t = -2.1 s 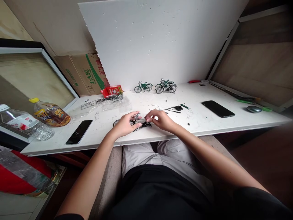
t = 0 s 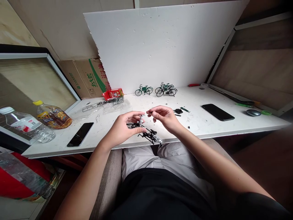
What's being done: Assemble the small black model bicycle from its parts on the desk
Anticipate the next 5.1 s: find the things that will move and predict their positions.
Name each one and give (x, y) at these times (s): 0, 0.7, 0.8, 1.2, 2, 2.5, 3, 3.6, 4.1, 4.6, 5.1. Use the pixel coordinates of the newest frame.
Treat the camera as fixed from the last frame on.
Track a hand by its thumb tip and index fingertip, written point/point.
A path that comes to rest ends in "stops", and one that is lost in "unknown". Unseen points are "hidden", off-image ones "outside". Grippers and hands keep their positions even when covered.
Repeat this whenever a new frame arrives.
black model bicycle: (146, 131) (148, 132) (149, 132) (150, 134) (149, 136) (150, 137) (150, 136) (149, 137) (148, 137) stops
right hand: (151, 114)/(150, 112) (148, 117)/(148, 115) (148, 117)/(148, 115) (148, 118)/(148, 115) (150, 119)/(149, 118) (150, 119)/(151, 118) (152, 112)/(147, 113) (151, 113)/(150, 119) (151, 113)/(147, 118) (149, 114)/(147, 119) (149, 115)/(149, 123)

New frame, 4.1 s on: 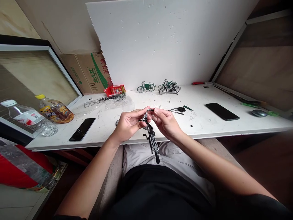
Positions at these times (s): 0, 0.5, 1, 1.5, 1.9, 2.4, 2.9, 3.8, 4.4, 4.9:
black model bicycle: (151, 134) (151, 136) (151, 136) (152, 125) (146, 121) (148, 117) (147, 115) (143, 107) (147, 110) (148, 112)
tiny black handlebar grip: (152, 110) (151, 111) (150, 112) (146, 106) (138, 107) (140, 107) (139, 105) (132, 96) (136, 97) (138, 98)
tiny black handlebar grip: (192, 126) (192, 126) (192, 126) (192, 126) (192, 126) hidden hidden (161, 101) (160, 101) (158, 102)
left hand: (150, 123)/(151, 108) (150, 125)/(151, 109) (150, 126)/(152, 110) (149, 117)/(144, 104) (143, 114)/(136, 105) (146, 115)/(139, 105) (144, 115)/(138, 105) (139, 106)/(132, 95) (144, 107)/(135, 95) (145, 109)/(138, 96)
right hand: (155, 110)/(151, 115) (153, 111)/(150, 116) (152, 112)/(153, 120) (166, 98)/(162, 101) (189, 123)/(190, 120) (197, 126)/(194, 128) (187, 123)/(185, 125) (165, 99)/(161, 106) (161, 103)/(159, 104) (158, 106)/(156, 105)

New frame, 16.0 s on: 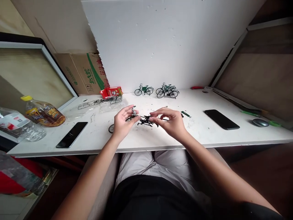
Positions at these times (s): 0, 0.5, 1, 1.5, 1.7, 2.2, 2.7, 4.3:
black model bicycle: (143, 120) (145, 123) (147, 124) (148, 126) (148, 126) (148, 130) (148, 130) (147, 127)
tiny black handlebar grip: (135, 106) (140, 111) (143, 113) (144, 115) (145, 116) (146, 118) hidden hidden
tiny black handlebar grip: (150, 117) (148, 119) (148, 123) (148, 127) (149, 128) (148, 131) hidden hidden
left hand: (141, 116)/(134, 105) (145, 120)/(139, 110) (147, 125)/(142, 112) (149, 129)/(143, 115) (148, 130)/(144, 116) (149, 130)/(145, 118) (150, 129)/(147, 115) (146, 123)/(140, 114)
right hand: (149, 118)/(150, 115) (149, 120)/(148, 118) (149, 125)/(148, 120) (149, 129)/(149, 125) (150, 130)/(152, 128) (149, 134)/(149, 130) (150, 131)/(148, 124) unknown

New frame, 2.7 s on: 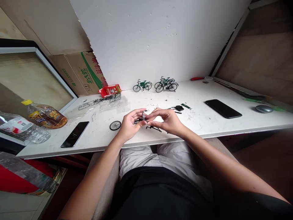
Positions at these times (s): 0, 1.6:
left hand: (150, 124)/(146, 110) (145, 118)/(139, 109)

